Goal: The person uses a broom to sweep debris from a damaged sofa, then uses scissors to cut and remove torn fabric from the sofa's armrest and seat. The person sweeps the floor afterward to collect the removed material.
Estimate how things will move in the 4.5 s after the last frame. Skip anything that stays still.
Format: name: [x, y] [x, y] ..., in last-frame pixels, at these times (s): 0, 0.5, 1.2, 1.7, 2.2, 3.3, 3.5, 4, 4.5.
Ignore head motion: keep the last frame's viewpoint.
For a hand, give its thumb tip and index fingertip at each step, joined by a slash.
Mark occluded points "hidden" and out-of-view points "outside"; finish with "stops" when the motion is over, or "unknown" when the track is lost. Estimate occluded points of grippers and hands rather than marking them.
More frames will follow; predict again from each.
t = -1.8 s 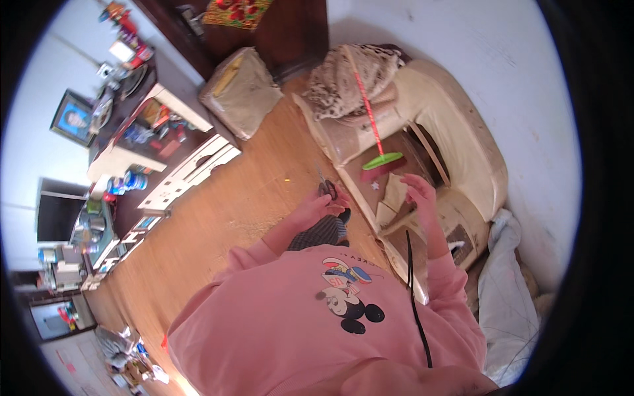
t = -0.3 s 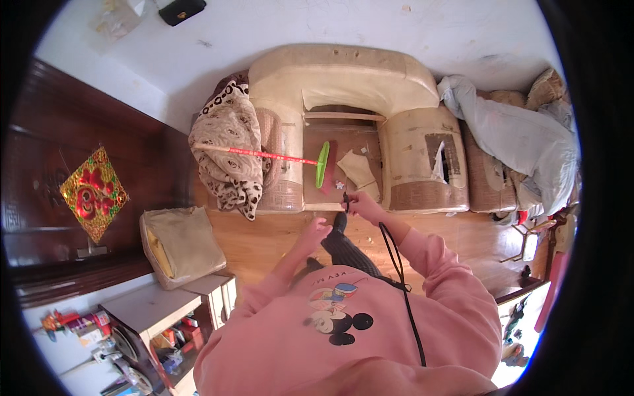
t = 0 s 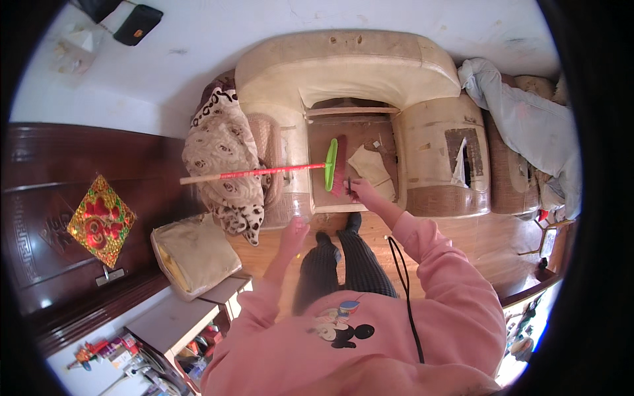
dark-handled scissors: [349, 186] [329, 157] [300, 128] [297, 126] [298, 123] stops
left hand: [309, 226]/[303, 220] [297, 138]/[296, 130] [293, 128]/[292, 113] stops
right hand: [344, 183]/[345, 189] [327, 148]/[325, 159] [298, 121]/[296, 133] [299, 119]/[293, 128] [301, 116]/[293, 125] stops

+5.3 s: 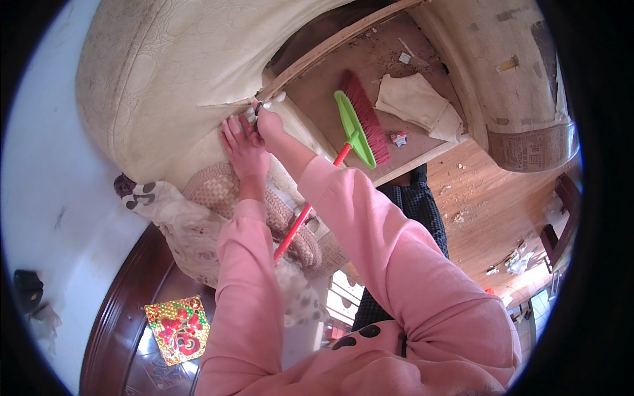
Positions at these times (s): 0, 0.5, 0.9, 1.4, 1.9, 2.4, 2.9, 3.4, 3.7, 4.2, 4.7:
dark-handled scissors: [258, 112] [255, 113] [256, 110] [258, 111] [268, 120] [276, 124] [264, 122] [260, 116] stops
right hand: [256, 99]/[253, 123] [255, 102]/[253, 125] [257, 99]/[255, 123] [258, 100]/[255, 122] [265, 110]/[269, 125] [279, 112]/[275, 134] [263, 107]/[257, 132] [260, 100]/[254, 122] stops

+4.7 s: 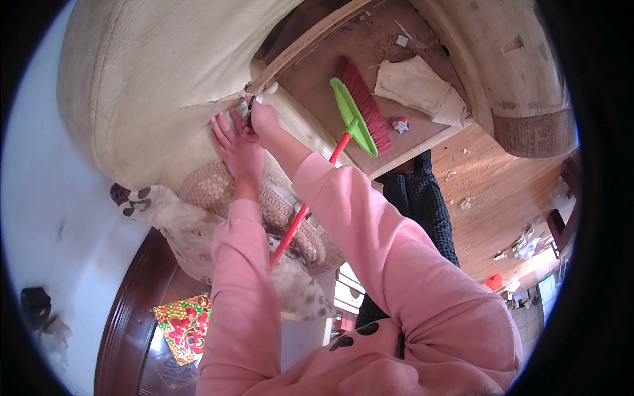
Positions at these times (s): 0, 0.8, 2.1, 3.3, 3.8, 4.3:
dark-handled scissors: [250, 107] [249, 105] [253, 102] [262, 102] stops
right hand: [249, 92]/[246, 116] [249, 92]/[246, 115] [252, 88]/[251, 108] [258, 93]/[259, 112] stops

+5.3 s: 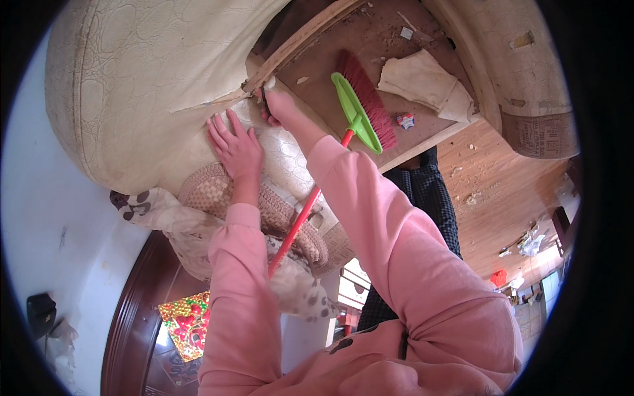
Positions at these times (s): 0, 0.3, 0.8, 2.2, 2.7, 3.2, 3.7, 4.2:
right hand: [257, 93]/[264, 110] [261, 91]/[265, 107] [266, 93]/[274, 112] [259, 91]/[268, 108] [269, 94]/[274, 110] [265, 86]/[266, 105] [264, 82]/[270, 102] [268, 83]/[265, 95]

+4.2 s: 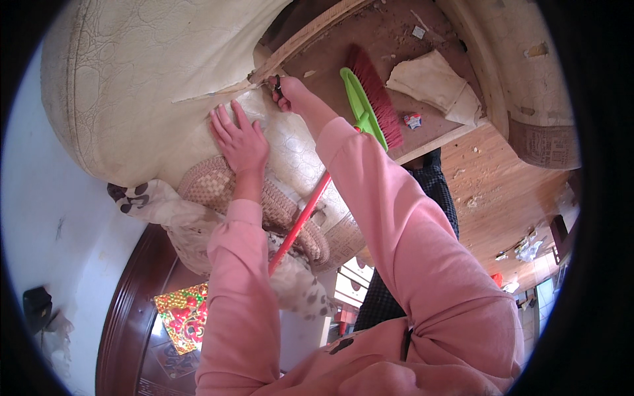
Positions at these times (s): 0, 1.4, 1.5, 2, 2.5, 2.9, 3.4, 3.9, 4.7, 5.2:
dark-handled scissors: [277, 87] [281, 87] [282, 86] [280, 83] [283, 83] [280, 80] [280, 85] [304, 78] [424, 178] [429, 258]
right hand: [275, 75]/[271, 87] [279, 76]/[278, 89] [280, 73]/[277, 89] [276, 72]/[277, 86] [280, 73]/[278, 85] [275, 72]/[277, 88] [274, 79]/[279, 93] [303, 79]/[309, 88] [427, 190]/[429, 181] [431, 261]/[426, 257]

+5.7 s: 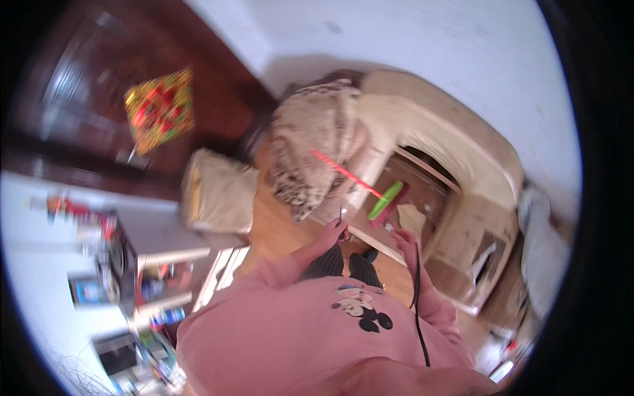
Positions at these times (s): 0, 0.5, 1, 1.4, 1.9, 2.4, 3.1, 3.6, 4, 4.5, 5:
dark-handled scissors: [342, 222] [189, 227] [134, 284] hidden hidden hidden hidden hidden hidden hidden hidden
green broom with red handle: [349, 175] [349, 175] [349, 175] [349, 175] [349, 175] [361, 182] [401, 240] [411, 209] [420, 231] [417, 230] [419, 240]
left hand: [344, 221]/[346, 228] [189, 222]/[191, 225] [135, 279]/[135, 289] [142, 246]/[132, 250] [288, 148]/[272, 137] [344, 158]/[344, 164] [373, 252]/[377, 233] [335, 258]/[336, 252] [330, 252]/[331, 246] [331, 248]/[334, 242] [327, 245]/[330, 238]
right hand: [397, 237]/[395, 234] [403, 237]/[402, 238] [365, 236]/[367, 234] [358, 261]/[364, 254] [382, 307]/[388, 306] [402, 317]/[401, 315] [411, 244]/[405, 246] [426, 211]/[423, 211] [437, 242]/[435, 245] [431, 236]/[431, 238] [430, 254]/[429, 258]

